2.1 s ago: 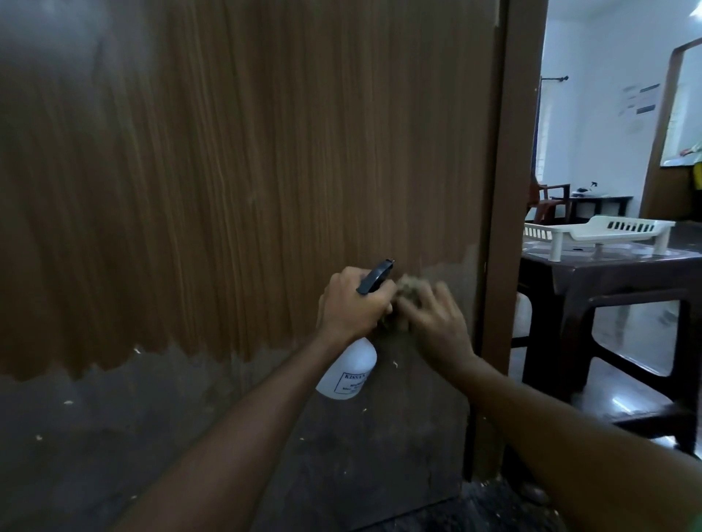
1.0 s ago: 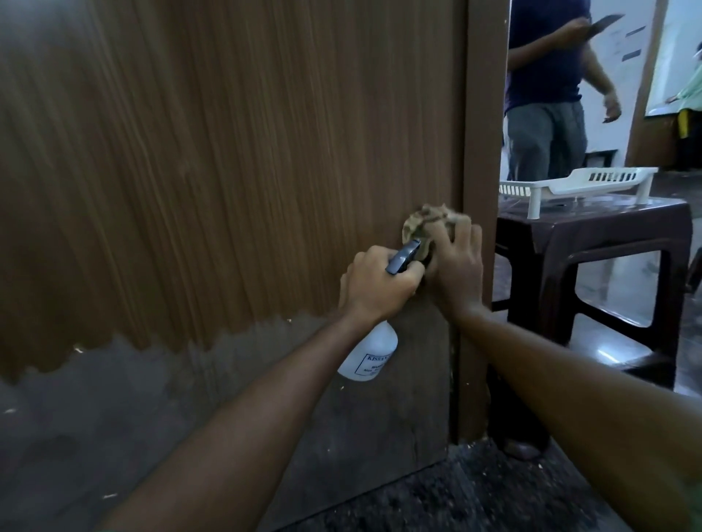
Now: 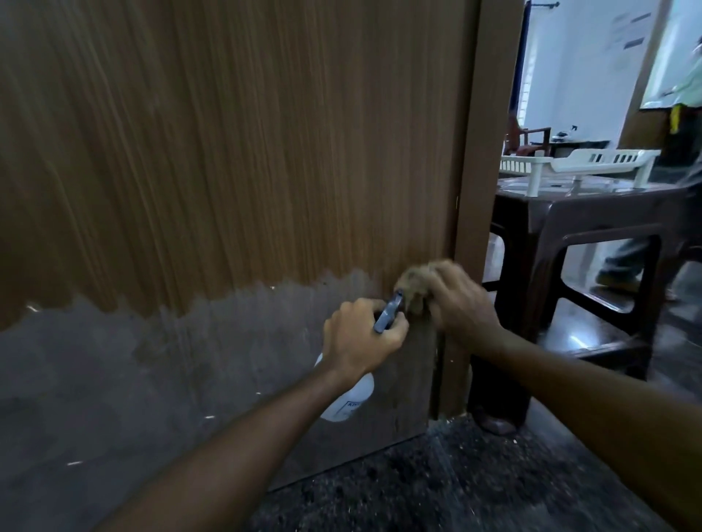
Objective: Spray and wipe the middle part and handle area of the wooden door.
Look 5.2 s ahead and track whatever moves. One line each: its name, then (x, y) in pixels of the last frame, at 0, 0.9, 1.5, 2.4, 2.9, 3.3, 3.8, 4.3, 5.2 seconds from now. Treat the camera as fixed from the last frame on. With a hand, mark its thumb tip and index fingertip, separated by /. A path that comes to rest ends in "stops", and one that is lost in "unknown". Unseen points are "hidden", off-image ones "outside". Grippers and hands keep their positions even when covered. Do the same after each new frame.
white spray bottle with black nozzle: (353, 384) (311, 382) (287, 388) (218, 401) (177, 442) (138, 455) (70, 475) (7, 509) outside
crumpled checkered cloth: (416, 285) (379, 282) (345, 291) (258, 263) (237, 289) (203, 275) (158, 308) (135, 366) (28, 290)
left hand: (398, 314)/(381, 336) (351, 304)/(330, 331) (322, 308)/(307, 338) (249, 314)/(230, 348) (220, 350)/(198, 383) (186, 360)/(161, 389) (125, 369)/(97, 404) (77, 391)/(40, 430) (4, 417)/outside
right hand: (426, 296)/(418, 270) (376, 290)/(373, 273) (346, 296)/(342, 281) (267, 268)/(260, 258) (244, 296)/(236, 282) (212, 280)/(207, 266) (173, 311)/(160, 298) (147, 370)/(125, 365) (51, 309)/(29, 303)

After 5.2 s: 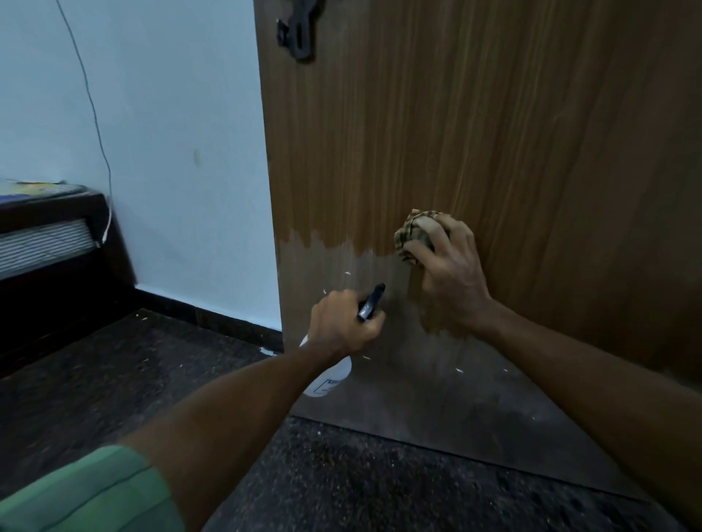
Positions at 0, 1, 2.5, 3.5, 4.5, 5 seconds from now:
white spray bottle with black nozzle: (332, 364) (305, 361) (264, 358) (227, 338) (231, 404) (233, 393)
crumpled checkered cloth: (417, 236) (376, 254) (319, 258) (282, 298) (289, 307) (284, 347)
left hand: (379, 310)/(364, 322) (345, 308)/(333, 323) (303, 297)/(287, 315) (257, 271)/(256, 291) (277, 350)/(262, 364) (269, 337)/(256, 356)
right hand: (424, 252)/(415, 244) (388, 268)/(365, 247) (327, 280)/(309, 262) (304, 305)/(287, 303) (308, 315)/(290, 303) (292, 355)/(281, 343)

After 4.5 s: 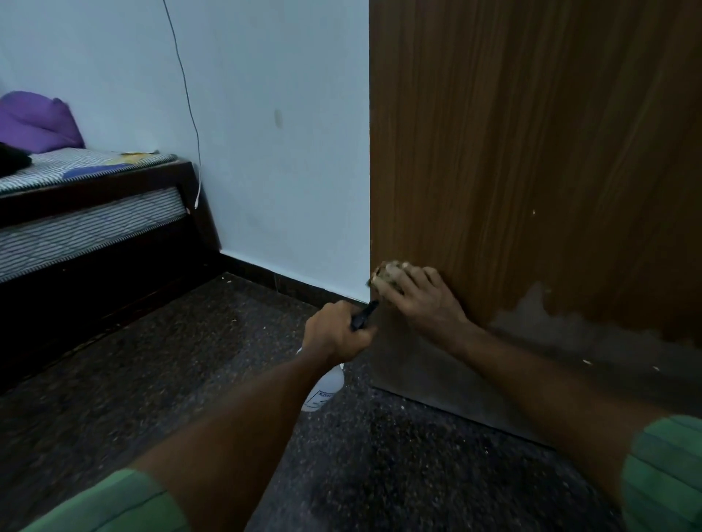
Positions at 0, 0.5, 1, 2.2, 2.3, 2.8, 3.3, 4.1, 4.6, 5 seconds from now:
white spray bottle with black nozzle: (328, 375) (329, 365) (342, 369) (430, 335) (441, 331) (461, 357) (484, 378) (553, 398) (584, 408) (614, 417)
crumpled checkered cloth: (383, 279) (373, 319) (410, 352) (493, 356) (497, 336) (520, 339) (575, 319) (652, 348) (697, 337) outside
left hand: (371, 323)/(358, 338) (363, 310)/(350, 329) (379, 319)/(365, 334) (491, 298)/(471, 307) (498, 288)/(477, 300) (506, 301)/(488, 318) (534, 330)/(510, 342) (615, 353)/(589, 365) (659, 366)/(619, 373) (696, 379)/(657, 387)
right hand: (404, 288)/(383, 274) (382, 329)/(370, 315) (419, 351)/(411, 344) (507, 364)/(491, 353) (514, 346)/(496, 331) (535, 350)/(517, 335) (593, 334)/(577, 314) (660, 364)/(653, 337) outside outside

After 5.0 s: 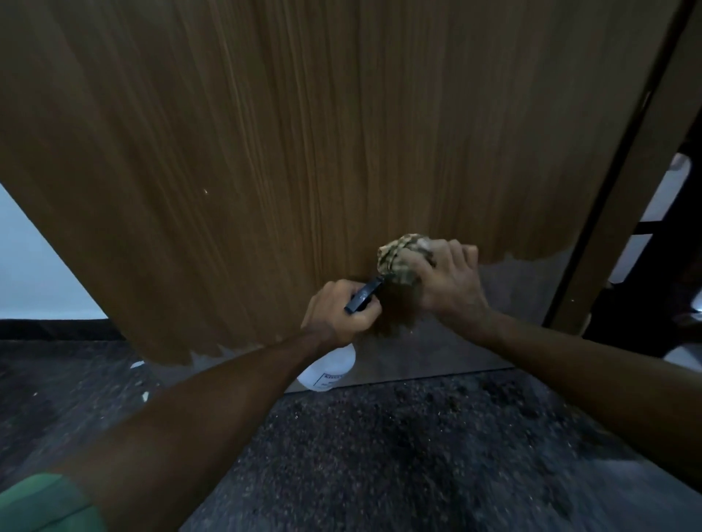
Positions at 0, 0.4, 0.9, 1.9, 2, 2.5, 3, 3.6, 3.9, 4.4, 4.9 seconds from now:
white spray bottle with black nozzle: (332, 354) (356, 350) (374, 362) (413, 346) (420, 344) (440, 349) (481, 337) (473, 349) (445, 388) (463, 382) (432, 386)
crumpled checkered cloth: (403, 259) (428, 266) (478, 253) (472, 323) (476, 303) (518, 269) (548, 257) (539, 289) (536, 304) (513, 345) (527, 330)
left hand: (376, 300)/(362, 314) (399, 296)/(386, 310) (429, 312)/(411, 328) (452, 291)/(437, 309) (460, 290)/(448, 308) (484, 294)/(468, 311) (524, 282)/(507, 298) (515, 300)/(499, 312) (504, 346)/(484, 356) (511, 340)/(494, 351) (473, 343)/(452, 353)
right hand: (405, 276)/(410, 249) (437, 274)/(431, 255) (490, 268)/(493, 236) (490, 325)/(466, 320) (495, 310)/(470, 299) (525, 282)/(517, 255) (553, 276)/(559, 248) (547, 311)/(550, 275) (548, 328)/(543, 293) (531, 361)/(509, 339) (540, 334)/(529, 322)

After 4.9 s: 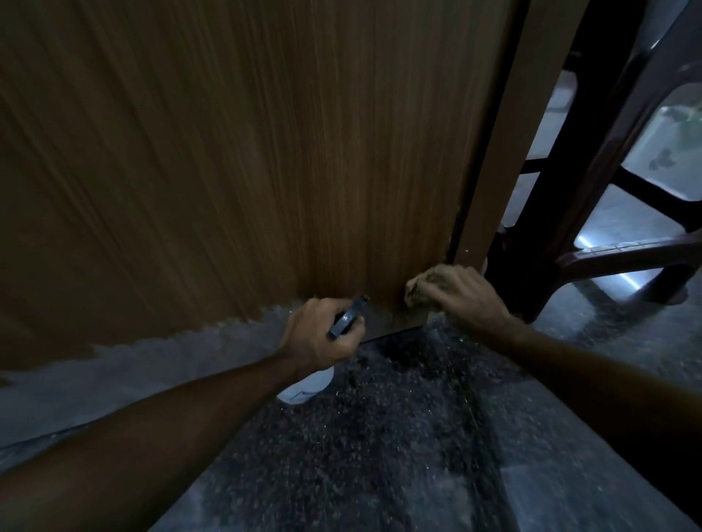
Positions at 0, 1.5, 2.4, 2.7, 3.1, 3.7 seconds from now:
white spray bottle with black nozzle: (313, 375) (250, 404) (320, 385) (320, 381) (311, 377) (255, 395)
crumpled checkered cloth: (422, 290) (340, 338) (425, 326) (386, 337) (404, 331) (336, 336)
left hand: (359, 316)/(336, 332) (300, 333)/(277, 352) (365, 324)/(345, 339) (366, 321)/(348, 338) (355, 317)/(337, 334) (303, 331)/(283, 348)
right hand: (435, 292)/(424, 280) (353, 335)/(344, 333) (442, 346)/(428, 315) (395, 336)/(395, 334) (415, 330)/(404, 325) (350, 330)/(337, 322)

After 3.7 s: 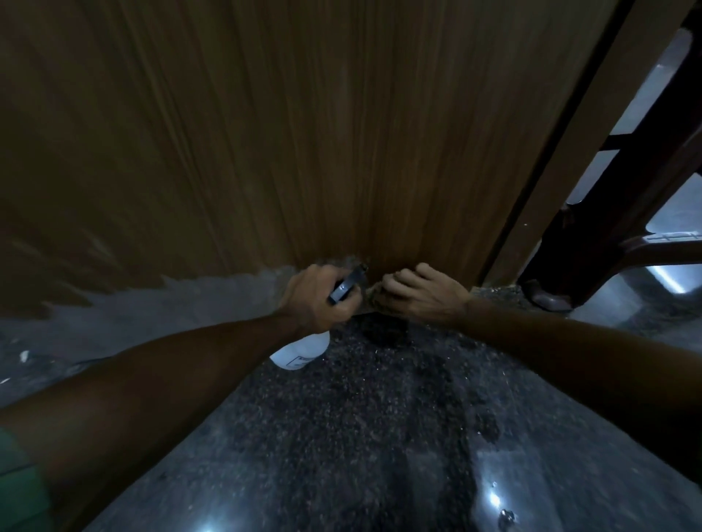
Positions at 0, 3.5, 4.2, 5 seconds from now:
white spray bottle with black nozzle: (307, 341) (176, 383) (118, 405) (135, 408)
crumpled checkered cloth: (381, 297) (271, 288) (215, 306) (299, 310)
left hand: (354, 288)/(336, 301) (225, 309)/(201, 329) (171, 323)/(149, 342) (197, 337)/(174, 354)
right hand: (396, 293)/(383, 284) (285, 301)/(271, 288) (224, 299)/(203, 290) (303, 337)/(291, 324)

